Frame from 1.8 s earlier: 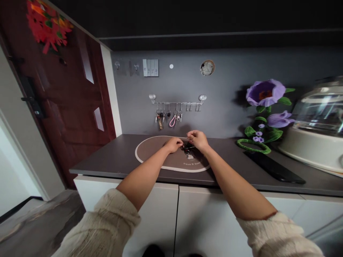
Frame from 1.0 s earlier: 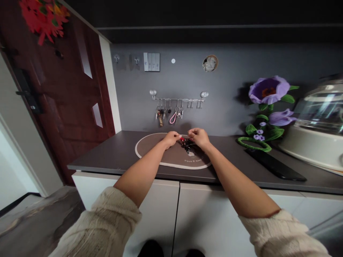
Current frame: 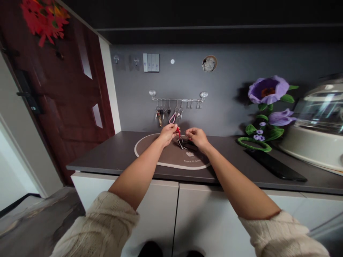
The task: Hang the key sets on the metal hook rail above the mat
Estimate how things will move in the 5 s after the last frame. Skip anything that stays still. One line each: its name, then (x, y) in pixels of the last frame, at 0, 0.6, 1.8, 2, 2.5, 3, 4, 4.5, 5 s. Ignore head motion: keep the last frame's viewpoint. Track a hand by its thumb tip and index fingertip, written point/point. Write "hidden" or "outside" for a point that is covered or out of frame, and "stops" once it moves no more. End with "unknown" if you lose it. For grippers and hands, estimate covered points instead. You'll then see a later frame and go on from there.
keys with red cord: (179, 135) (177, 131) (184, 123) (183, 122) (179, 122) (180, 129) (188, 117) (186, 115) hidden
left hand: (178, 125)/(177, 127) (172, 121)/(172, 122) (182, 107)/(182, 108) (180, 107)/(181, 108) (177, 109)/(177, 110) (175, 121)/(175, 123) (177, 128)/(177, 133) stops
right hand: (186, 133)/(185, 133) (183, 133)/(183, 132) (188, 125)/(184, 127) (186, 128)/(183, 129) (184, 129)/(182, 129) (187, 126)/(186, 127) (190, 108)/(190, 110) (190, 105)/(190, 106) unknown

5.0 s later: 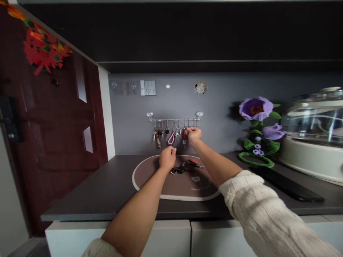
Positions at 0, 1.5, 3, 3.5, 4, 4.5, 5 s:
bunch of black-headed keys: (178, 170) (178, 171) (183, 159) (185, 157) (192, 156) (193, 152) (199, 136)
left hand: (176, 149)/(176, 153) (174, 172)/(175, 168) (182, 154)/(179, 153) (182, 152)/(180, 149) (181, 151)/(179, 150) (181, 152)/(179, 151) (181, 152)/(179, 156)

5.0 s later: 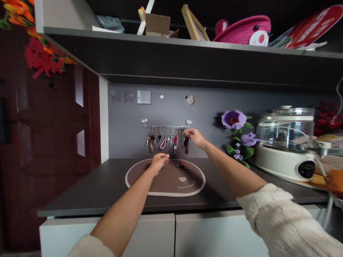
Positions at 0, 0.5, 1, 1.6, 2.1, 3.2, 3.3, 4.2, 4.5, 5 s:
left hand: (170, 155)/(169, 158) (170, 155)/(169, 160) (170, 156)/(169, 160) (170, 155)/(169, 160) (170, 156)/(169, 160) (173, 161)/(172, 162) stops
right hand: (186, 134)/(183, 134) (184, 131)/(182, 131) (184, 131)/(181, 131) (184, 134)/(180, 133) (183, 135)/(181, 134) (179, 161)/(177, 159) (179, 164)/(177, 163) (177, 162)/(177, 163) (176, 160)/(176, 160) (178, 154)/(178, 154)

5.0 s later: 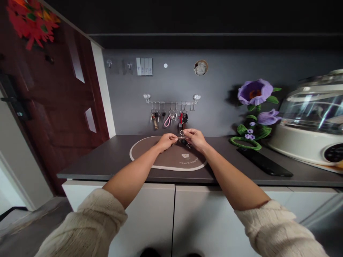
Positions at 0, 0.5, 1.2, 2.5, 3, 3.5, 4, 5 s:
key ring with black fob: (183, 139) (187, 136) (192, 125) (191, 118) stops
right hand: (183, 131)/(183, 132) (189, 127)/(190, 129) (194, 116)/(194, 118) (195, 111)/(193, 111) (195, 113)/(193, 113) (195, 116)/(195, 118) (187, 139)/(187, 139) (182, 141)/(183, 141)

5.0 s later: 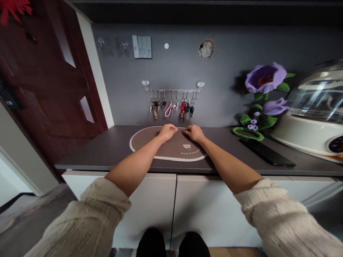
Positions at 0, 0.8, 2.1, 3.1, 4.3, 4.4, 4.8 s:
keys with reddish tag: (186, 133) (184, 129) (198, 116) (198, 106) stops
left hand: (177, 129)/(177, 131) (180, 127)/(180, 129) (179, 128)/(179, 130) (179, 128)/(179, 130) (173, 138)/(156, 110) (170, 146)/(154, 116) (165, 148)/(148, 119)
right hand: (183, 132)/(184, 132) (182, 126)/(181, 127) (198, 110)/(198, 112) (200, 102)/(200, 102) (192, 131)/(205, 109) (190, 141)/(204, 116) (187, 147)/(199, 121)

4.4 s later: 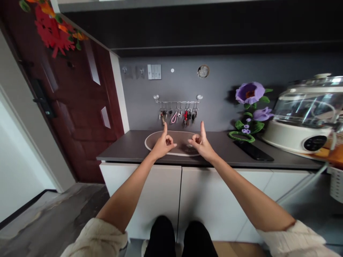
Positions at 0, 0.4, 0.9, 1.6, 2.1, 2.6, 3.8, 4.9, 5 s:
keys with red cord: (185, 116) (185, 116) (185, 116) (186, 115) (189, 112) (191, 109) (188, 140) stops
bunch of black-headed keys: (189, 115) (189, 115) (189, 115) (190, 113) (193, 109) (195, 103) (191, 139) stops
key ring with black fob: (193, 116) (193, 116) (193, 116) (193, 112) (196, 107) (198, 101) (192, 142) stops
keys with reddish tag: (196, 114) (196, 114) (196, 114) (195, 111) (199, 106) (199, 101) (195, 141) stops
key with pink loop strap: (174, 117) (174, 117) (174, 117) (178, 117) (174, 111) hidden (168, 143) stops
key bunch with brown tag: (163, 116) (163, 116) (163, 116) (168, 112) (166, 111) hidden (165, 133) (162, 136) (162, 136)
silver keys on ring: (180, 114) (180, 114) (180, 114) (180, 114) (180, 114) (180, 114) (182, 116) (178, 137) (178, 138)
left hand: (176, 144)/(165, 124) (173, 146)/(160, 126) (167, 119)/(157, 113) (178, 111)/(166, 110) (172, 106)/(169, 105) unknown
right hand: (190, 141)/(200, 123) (188, 145)/(197, 126) (195, 116)/(204, 111) (185, 111)/(199, 109) (191, 106)/(201, 103) (190, 103)/(198, 97) (178, 120)/(181, 114) (178, 139)/(180, 139) (178, 131)/(179, 132)

